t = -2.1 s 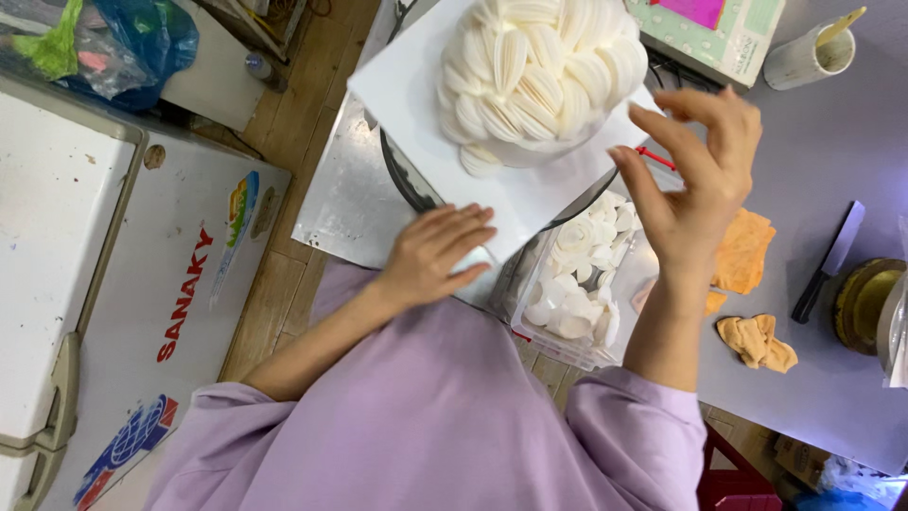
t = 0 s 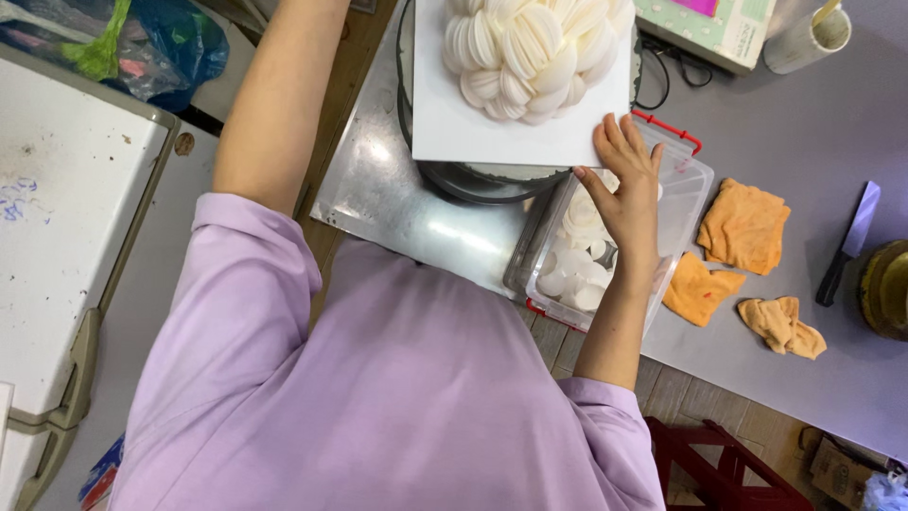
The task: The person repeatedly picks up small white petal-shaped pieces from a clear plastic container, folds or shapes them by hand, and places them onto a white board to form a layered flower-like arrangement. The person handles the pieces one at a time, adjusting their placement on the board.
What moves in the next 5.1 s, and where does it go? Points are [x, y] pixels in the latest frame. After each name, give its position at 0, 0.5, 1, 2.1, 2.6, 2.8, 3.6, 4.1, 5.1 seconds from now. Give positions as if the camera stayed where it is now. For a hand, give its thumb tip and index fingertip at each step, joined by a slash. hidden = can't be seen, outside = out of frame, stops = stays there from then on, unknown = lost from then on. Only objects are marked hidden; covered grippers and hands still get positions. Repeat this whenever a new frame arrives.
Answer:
petal-covered cake on white square board: [528, 54] [527, 60] [543, 54] [530, 43] [519, 54] [517, 45] [524, 34] [542, 43] [539, 50]
right hand: [571, 171]/[596, 125] [569, 170]/[595, 125] [563, 168]/[592, 127] [500, 171]/[525, 141] [493, 173]/[523, 141] [487, 175]/[514, 141] [526, 204]/[525, 188] [557, 215]/[554, 205] [552, 215]/[551, 209]

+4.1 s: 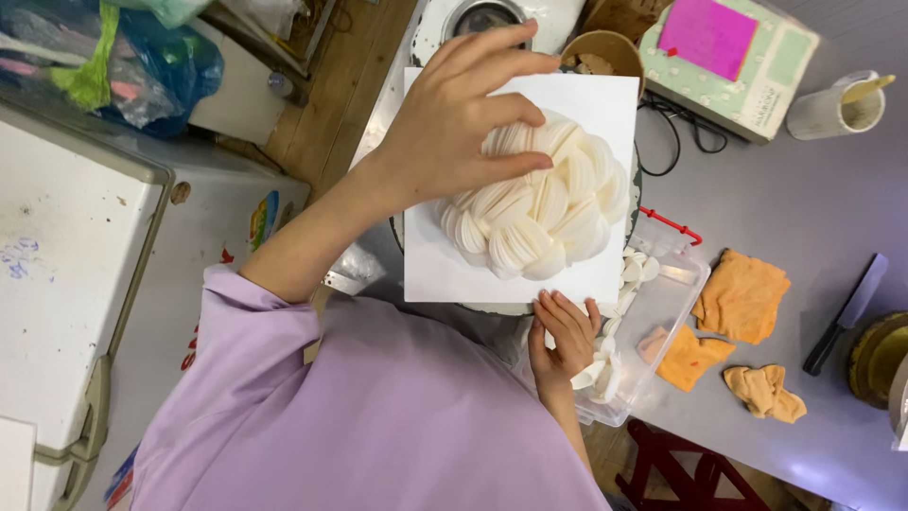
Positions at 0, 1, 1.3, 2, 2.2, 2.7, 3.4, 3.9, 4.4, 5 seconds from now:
petal-covered cake on white square board: [525, 192] [522, 197] [527, 195] [528, 195] [526, 196] [529, 212] [526, 222] [533, 208] [519, 249] [517, 257]
left hand: [539, 166]/[525, 134] [559, 152]/[558, 134] [563, 160]/[557, 138] [542, 136]/[567, 84] [535, 145]/[561, 86] [528, 117]/[525, 100] [488, 375]/[505, 372] [482, 328]/[502, 318] [475, 344]/[485, 332] [409, 304]/[413, 284]
right hand: [537, 310]/[535, 305] [533, 309]/[531, 307] [532, 309]/[531, 306] [532, 307]/[530, 301] [535, 304]/[532, 297] [534, 307]/[531, 297] [689, 343]/[703, 336] [652, 360]/[663, 361] [634, 332]/[647, 320] [615, 296]/[630, 284]

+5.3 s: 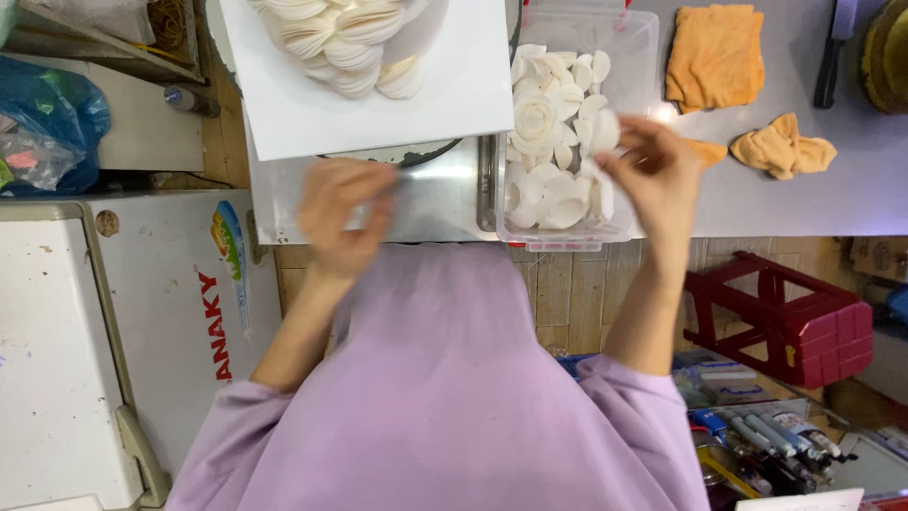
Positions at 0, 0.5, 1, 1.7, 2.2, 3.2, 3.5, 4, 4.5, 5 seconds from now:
white layered petal piece: [602, 132] [504, 167] [503, 172] [493, 197] [488, 189] [497, 187] [489, 188] [471, 186] [476, 178] [483, 186]
left hand: [398, 191]/[392, 170] [496, 190]/[499, 137] [502, 198]/[508, 145] [501, 230]/[504, 175] [478, 189]/[483, 162] [487, 208]/[485, 172] [478, 184]/[490, 157] [470, 173]/[473, 163] [492, 211]/[470, 134] [487, 211]/[486, 155]
right hand: [595, 158]/[617, 118] [498, 196]/[523, 151] [507, 201]/[521, 149] [507, 213]/[512, 174] [494, 200]/[500, 173] [512, 203]/[521, 163] [492, 197]/[496, 180] [484, 189]/[487, 176] [508, 189]/[503, 154] [503, 208]/[513, 155]

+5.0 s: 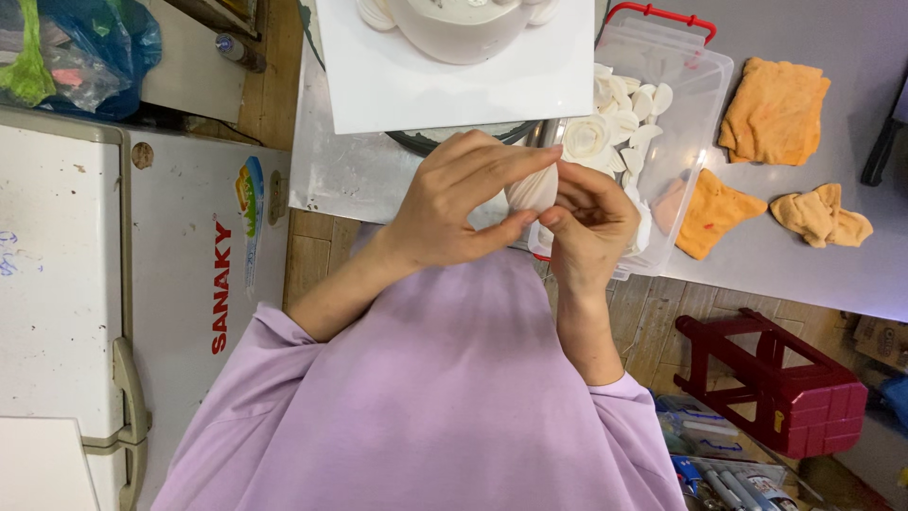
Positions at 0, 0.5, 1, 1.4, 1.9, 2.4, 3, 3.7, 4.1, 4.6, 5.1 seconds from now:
petal-covered cake on white square board: [457, 28] [457, 28] [457, 28] [457, 28] [457, 28] [457, 28] [457, 28] outside outside outside outside
white layered petal piece: [532, 186] [535, 187] [511, 198] [515, 190] [523, 201] [525, 196] [522, 185] [514, 198] [534, 150] [541, 82] [533, 27]
left hand: [533, 211]/[549, 154] [524, 206]/[549, 153] [516, 183]/[522, 170] [533, 201]/[537, 153] [529, 235]/[556, 178] [521, 228]/[555, 177] [509, 231]/[521, 153] [467, 200]/[447, 118] [518, 228]/[518, 158] [492, 198]/[493, 154] [491, 199]/[496, 159]
right hand: [545, 212]/[563, 163] [546, 215]/[564, 167] [520, 222]/[535, 182] [527, 220]/[541, 169] [540, 215]/[544, 162] [543, 215]/[540, 158] [527, 219]/[556, 150] [496, 218]/[549, 179] [513, 175]/[563, 148] [519, 103]/[571, 78] [506, 47]/[560, 17]

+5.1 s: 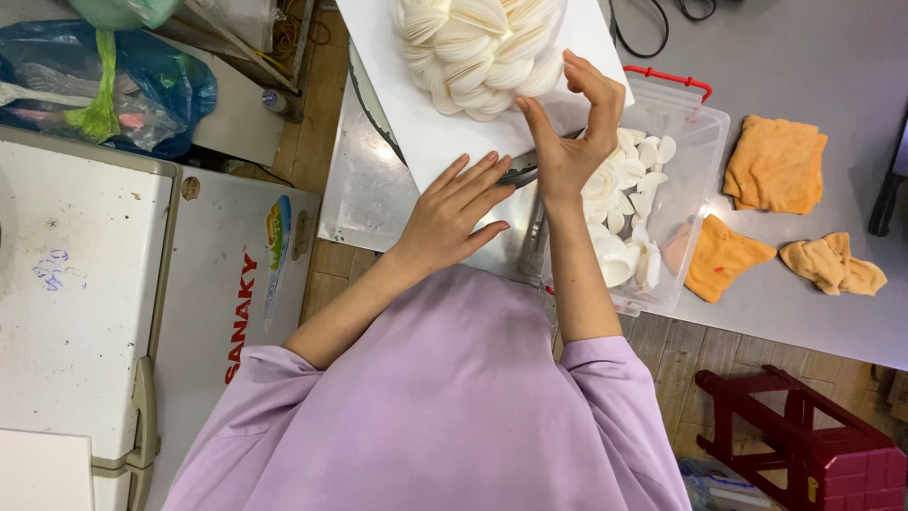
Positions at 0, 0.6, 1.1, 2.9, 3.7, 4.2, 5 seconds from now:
petal-covered cake on white square board: [477, 51] [475, 47] [474, 46] [494, 78] stops
white layered petal piece: [541, 75] [543, 64] [557, 31] [541, 95] stops
white layered petal piece: hidden hidden hidden hidden [578, 237] [571, 216] [569, 223]
left hand: [504, 225]/[508, 189] [505, 227]/[508, 193] [506, 227]/[506, 197] outside [585, 258]/[614, 212] [565, 242]/[576, 186] [554, 216]/[566, 205]
right hand: [517, 93]/[563, 68] [523, 89]/[561, 62] [543, 66]/[574, 24] [652, 213]/[654, 205] [582, 232]/[551, 246] [587, 234]/[543, 213] [579, 232]/[574, 228]

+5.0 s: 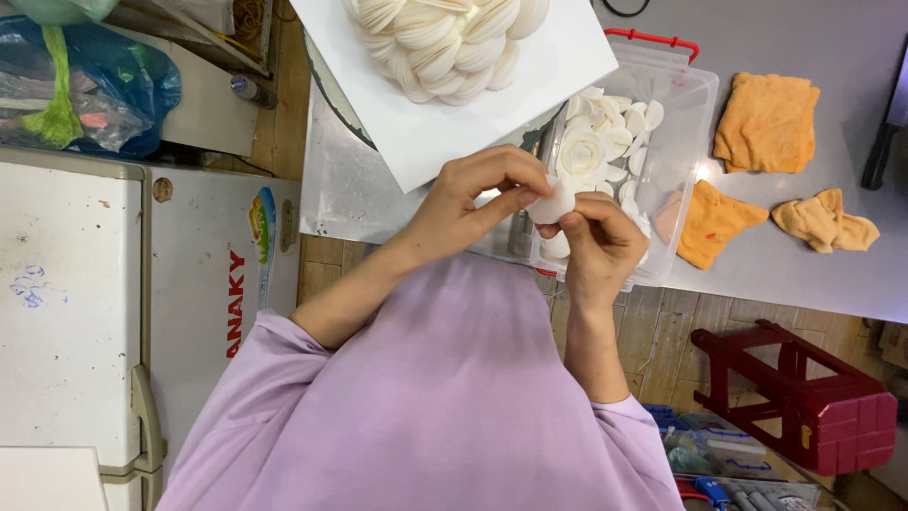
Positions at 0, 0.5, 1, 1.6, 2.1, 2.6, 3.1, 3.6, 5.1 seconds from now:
white layered petal piece: [550, 200] [544, 195] [549, 219] [538, 211] [540, 198] [542, 189] [536, 195] [546, 209] [540, 216]
left hand: [532, 194]/[544, 181] [530, 207]/[533, 177] [530, 213]/[526, 185] [538, 211]/[525, 192] [528, 204]/[529, 183] [546, 219]/[535, 182] [521, 195]/[531, 168] [529, 212]/[530, 197] [542, 257]/[543, 199]
right hand: [562, 209]/[557, 205] [546, 211]/[550, 206] [583, 220]/[561, 221] [550, 231]/[551, 223] [570, 212]/[553, 211] [563, 208]/[561, 201] [536, 214]/[543, 203] [582, 216]/[559, 218] [567, 256]/[565, 216]

